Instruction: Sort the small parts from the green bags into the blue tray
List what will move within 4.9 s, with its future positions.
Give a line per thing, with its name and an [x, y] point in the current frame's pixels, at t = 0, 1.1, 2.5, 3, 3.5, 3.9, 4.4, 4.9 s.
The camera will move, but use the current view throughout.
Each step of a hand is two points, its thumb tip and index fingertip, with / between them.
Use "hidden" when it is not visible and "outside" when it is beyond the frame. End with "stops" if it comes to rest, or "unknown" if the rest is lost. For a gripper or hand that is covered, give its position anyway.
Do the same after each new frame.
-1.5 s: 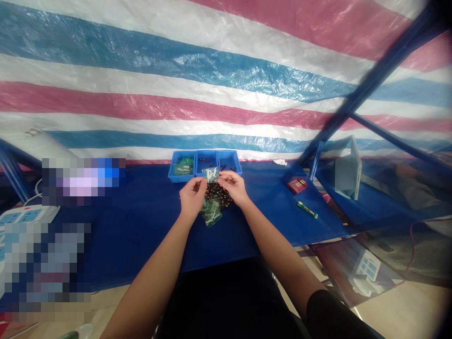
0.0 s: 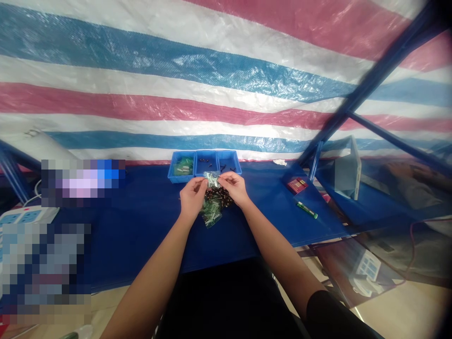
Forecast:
small green plastic bag: [211, 178] [212, 179] [211, 175] [213, 176] [211, 177] [189, 169] [184, 167] [185, 166]
left hand: [208, 182]/[207, 181] [207, 182]/[207, 180] [210, 185]/[211, 177] [209, 185]/[212, 182] [209, 182]/[211, 184] [192, 176]/[194, 177] [184, 174]/[185, 176] [188, 176]/[185, 171]
right hand: [219, 181]/[221, 178] [219, 180]/[218, 178] [222, 178]/[219, 171] [222, 178]/[219, 174] [222, 180]/[218, 180] [220, 181]/[216, 182] [218, 182]/[214, 182] [219, 187]/[213, 186]

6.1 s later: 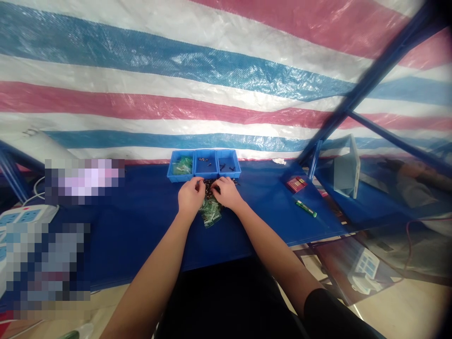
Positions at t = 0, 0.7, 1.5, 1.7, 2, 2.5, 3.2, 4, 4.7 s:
left hand: [203, 182]/[204, 180] [203, 182]/[204, 180] [203, 183]/[205, 180] [204, 183]/[205, 180] [204, 183]/[205, 180] [212, 186]/[212, 183] stops
right hand: [214, 189]/[213, 189] [213, 189]/[210, 189] [214, 189]/[210, 189] [215, 190]/[210, 188] [213, 190]/[210, 188] [218, 181]/[216, 177] [215, 182]/[213, 179] stops

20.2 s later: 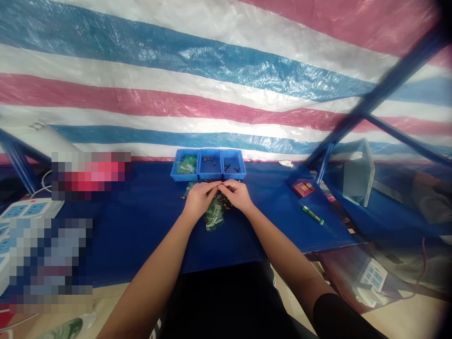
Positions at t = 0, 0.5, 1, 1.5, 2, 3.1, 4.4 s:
small black part: [219, 185] [219, 182] [234, 175] hidden hidden hidden hidden
right hand: [220, 187]/[219, 188] [222, 185]/[220, 183] [235, 174]/[235, 175] [231, 182]/[230, 182] [232, 187]/[229, 186] [223, 186]/[221, 178] [223, 186]/[222, 183]

